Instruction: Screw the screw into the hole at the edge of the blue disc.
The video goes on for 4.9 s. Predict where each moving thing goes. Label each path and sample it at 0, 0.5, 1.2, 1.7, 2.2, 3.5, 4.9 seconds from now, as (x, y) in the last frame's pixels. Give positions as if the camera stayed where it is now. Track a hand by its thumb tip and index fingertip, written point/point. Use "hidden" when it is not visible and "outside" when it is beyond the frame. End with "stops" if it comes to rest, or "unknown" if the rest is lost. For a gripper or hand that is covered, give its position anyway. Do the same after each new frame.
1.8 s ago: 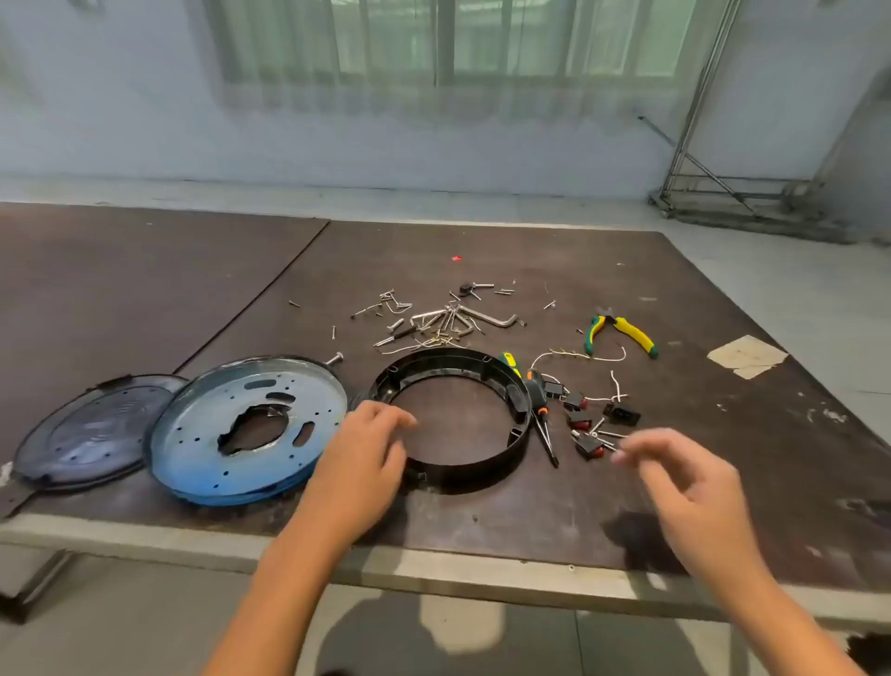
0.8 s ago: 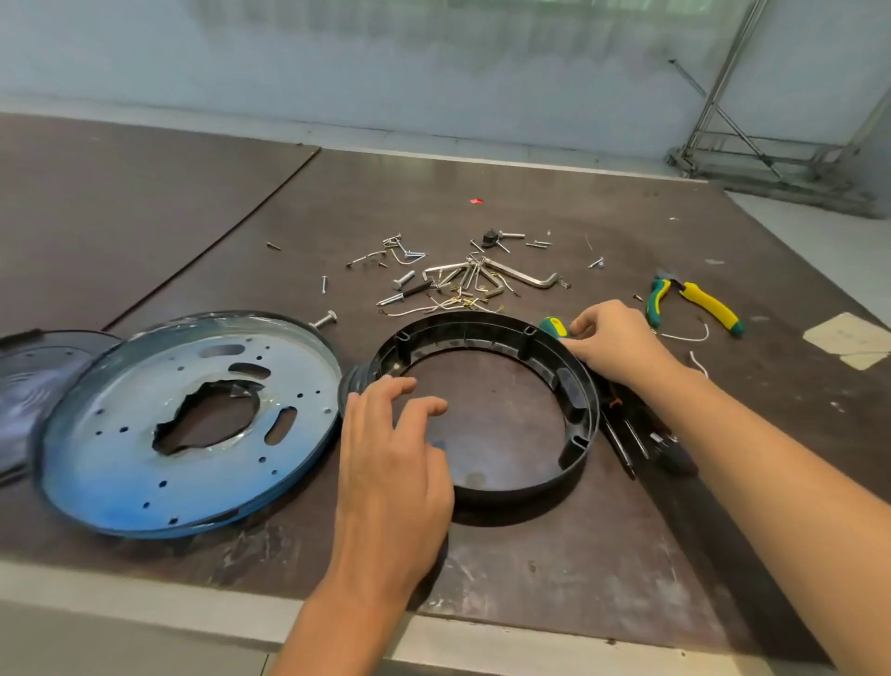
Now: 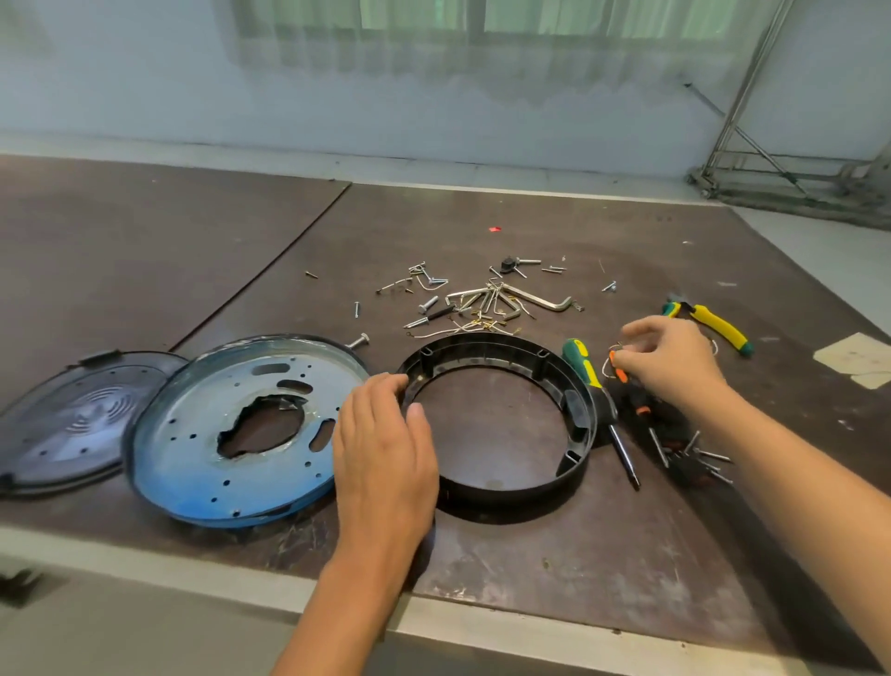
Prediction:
black plastic ring housing: (496, 418) (493, 420) (497, 417) (501, 384) (455, 286) (518, 362) (497, 411)
black and orange screwdriver: (639, 403) (684, 372) (536, 475) (600, 410) (630, 404) (657, 457) (720, 519)
left hand: (411, 405)/(410, 384) (388, 439)/(412, 391) (392, 449)/(410, 393) (451, 449)/(461, 405) (406, 362)/(385, 333) (453, 440)/(468, 395) (403, 443)/(428, 458)
right hand: (619, 357)/(620, 338) (719, 347)/(754, 316) (491, 491)/(501, 471) (553, 397)/(541, 380) (586, 397)/(580, 356) (598, 369)/(587, 389) (616, 418)/(632, 454)

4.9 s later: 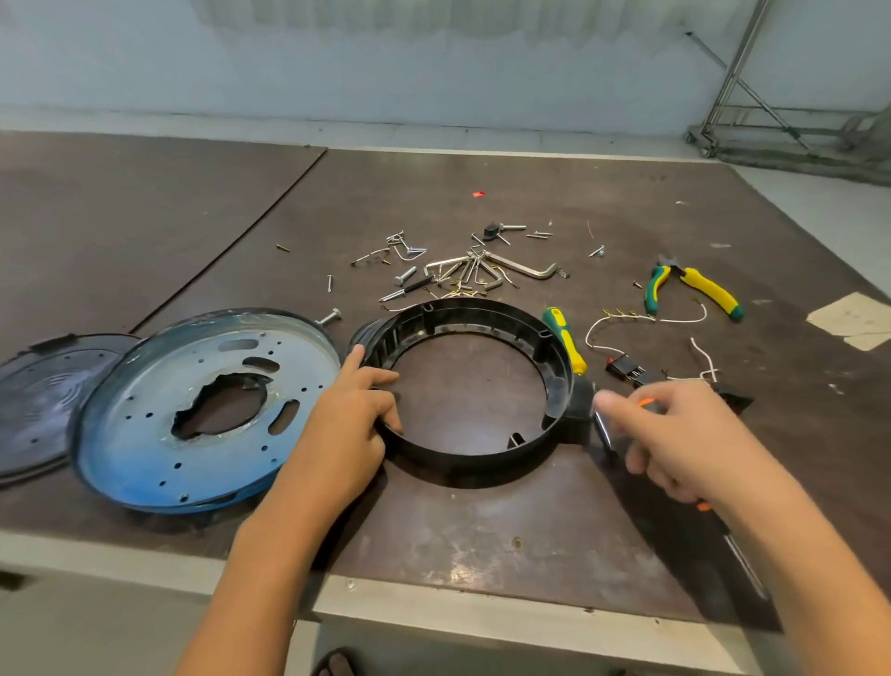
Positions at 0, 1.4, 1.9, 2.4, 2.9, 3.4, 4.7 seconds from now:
black plastic ring housing: (466, 386) (451, 391) (442, 396) (457, 408) (497, 471) stops
blue metal disc with holes: (209, 410) (209, 410) (210, 380) (369, 266) (526, 265) (528, 295) (445, 382)
black and orange screwdriver: (696, 495) (601, 418) (600, 426) (592, 429) (673, 437) (654, 448) (609, 484)
left hand: (372, 422)/(395, 438) (352, 401)/(331, 375) (288, 428)/(292, 416) (361, 386)/(399, 351) (446, 428)/(480, 409) (440, 401)/(430, 380) (452, 475)/(447, 475)
right hand: (594, 390)/(611, 426) (554, 408)/(558, 401) (542, 431)/(549, 421) (534, 437)/(545, 422) (645, 327)/(621, 387) (610, 347)/(600, 346) (530, 400)/(535, 380)

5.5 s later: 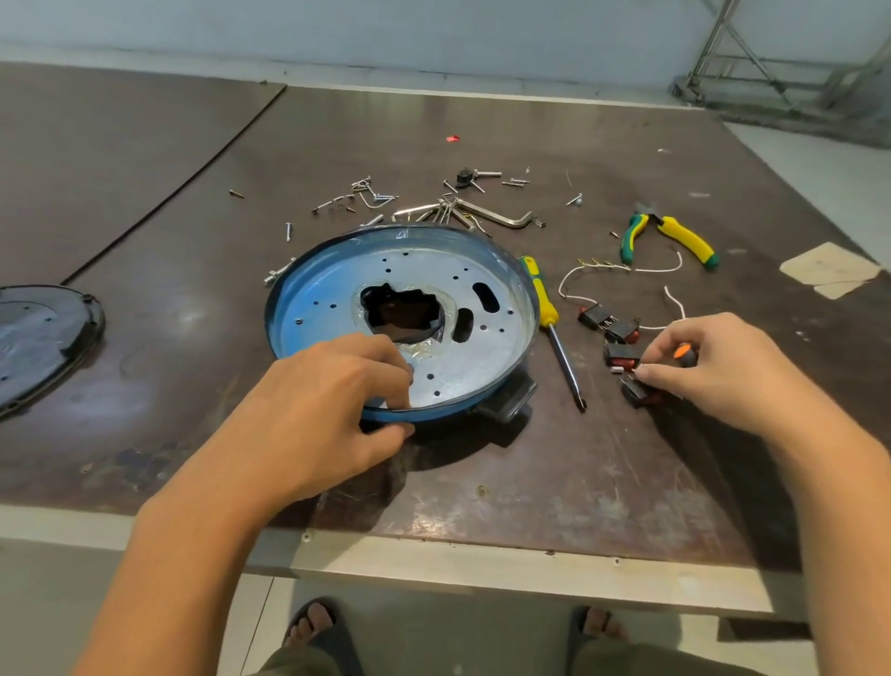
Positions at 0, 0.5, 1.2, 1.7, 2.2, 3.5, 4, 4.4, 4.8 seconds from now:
black and orange screwdriver: (685, 355) (696, 361) (707, 356) (719, 365) (469, 350) (481, 386) (547, 339) (542, 341) (550, 346)
small silver screw: hidden (657, 383) (662, 382) (666, 376) (430, 388) hidden hidden hidden hidden
left hand: (411, 429)/(398, 427) (413, 434)/(407, 426) (416, 433)/(410, 420) (416, 434)/(411, 419) (413, 427)/(393, 427) (407, 429)/(425, 394) (394, 402)/(399, 378) (406, 403)/(410, 386) (403, 401)/(401, 399)
right hand: (631, 374)/(645, 374) (656, 394)/(648, 362) (654, 371)/(660, 364) (670, 383)/(685, 395) (415, 372)/(408, 366) (416, 421)/(418, 405) (490, 368)/(477, 330) (494, 367)/(479, 357) (497, 379)/(485, 370)

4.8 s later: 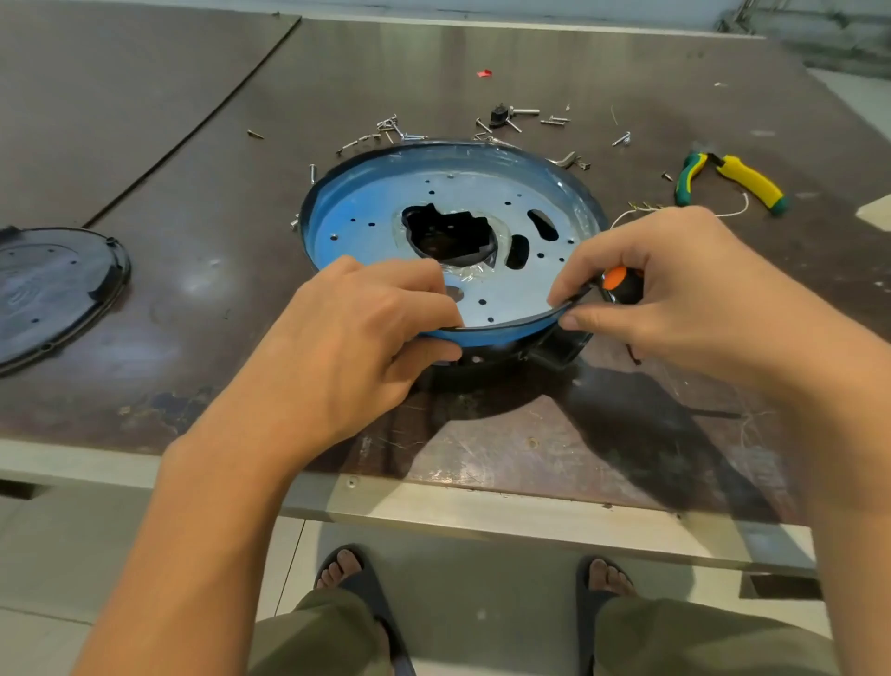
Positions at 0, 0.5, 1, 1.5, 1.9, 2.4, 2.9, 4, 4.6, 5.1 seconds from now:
blue metal disc with holes: (452, 241) (470, 231) (472, 246) (454, 260) (456, 264) (455, 261) (445, 262) stops
black and orange screwdriver: (622, 283) (629, 294) (626, 303) (614, 297) (616, 302) (618, 298) (541, 347) (528, 353) (530, 355) (664, 269)
left hand: (456, 342)/(451, 342) (455, 346)/(450, 349) (456, 366)/(455, 361) (451, 358)/(455, 347) (458, 366)/(460, 351) (461, 374)/(463, 338) (441, 371)/(450, 354) (441, 374)/(451, 354) (445, 375)/(461, 340) (450, 386)/(471, 353)
right hand: (557, 322)/(546, 310) (567, 341)/(562, 336) (565, 350)/(564, 345) (548, 334)/(545, 329) (550, 337)/(550, 336) (607, 309)/(529, 324) (475, 368)/(442, 353) (474, 363)/(438, 359) (473, 371)/(451, 363) (648, 47)/(647, 163)

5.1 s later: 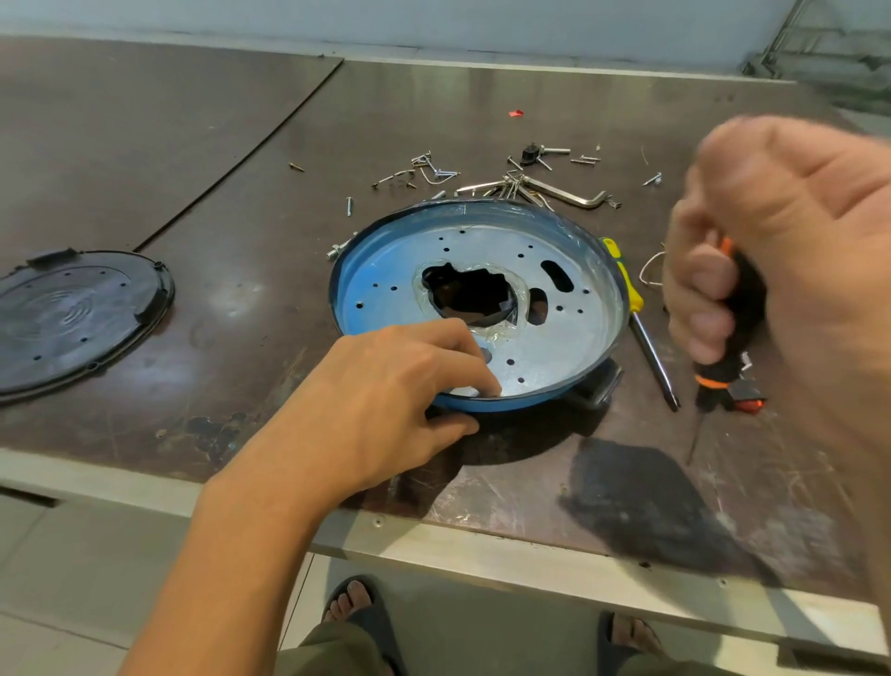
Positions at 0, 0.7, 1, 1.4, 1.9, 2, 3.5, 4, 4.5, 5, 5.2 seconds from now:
black and orange screwdriver: (727, 334) (616, 332) (589, 360) (609, 356) (600, 364) (603, 361) (558, 295) (532, 293) (518, 296) (519, 292) (538, 289)
left hand: (483, 427)/(506, 395) (474, 412)/(505, 391) (508, 424)/(509, 388) (526, 429)/(508, 391) (510, 413)/(497, 403) (502, 411)/(501, 396) (483, 413)/(481, 406) (486, 415)/(489, 401) stops
right hand: (717, 122)/(708, 227) (585, 268)/(582, 216) (515, 378)/(513, 384) (531, 378)/(536, 395) (527, 395)/(541, 401) (529, 395)/(540, 397) (530, 233)/(565, 224) (494, 230)/(505, 234) (484, 246)/(491, 241) (505, 260)/(516, 234) (512, 257)/(556, 215)

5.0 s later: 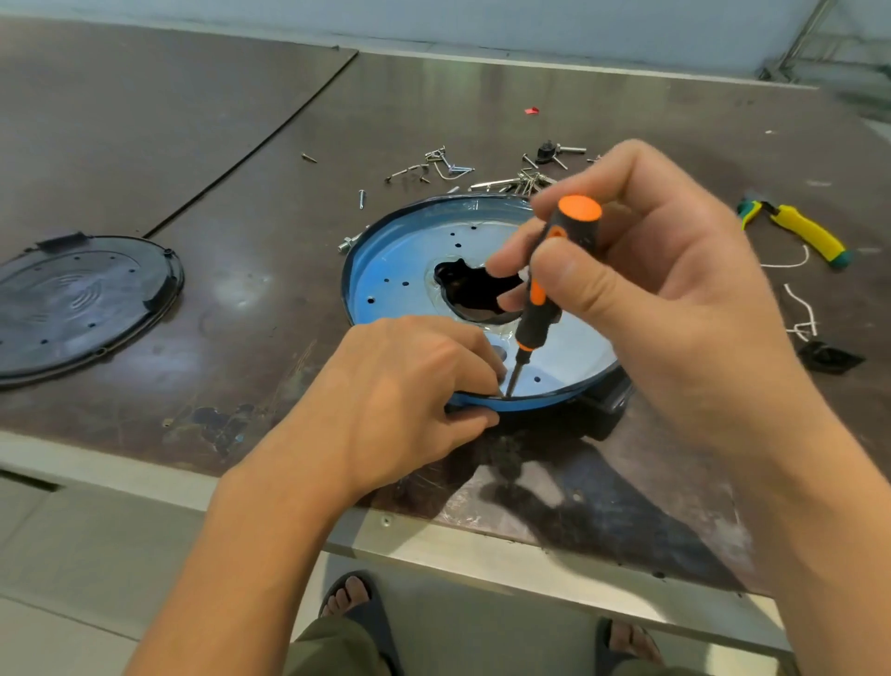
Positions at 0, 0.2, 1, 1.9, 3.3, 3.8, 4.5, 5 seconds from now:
black and orange screwdriver: (547, 290) (566, 288) (557, 287) (550, 301) (506, 311) (540, 319) (519, 320) (509, 306)
left hand: (496, 411)/(498, 398) (497, 415)/(504, 395) (495, 415)/(497, 401) (498, 412)/(498, 394) (507, 403)/(506, 364) (504, 407)/(509, 367) (510, 401)/(517, 353) (504, 404)/(507, 370)
right hand: (535, 256)/(546, 229) (540, 253)/(589, 210) (608, 208)/(553, 182) (516, 285)/(548, 279) (461, 284)/(548, 267) (483, 278)/(581, 264) (464, 298)/(563, 279) (513, 330)/(492, 330)

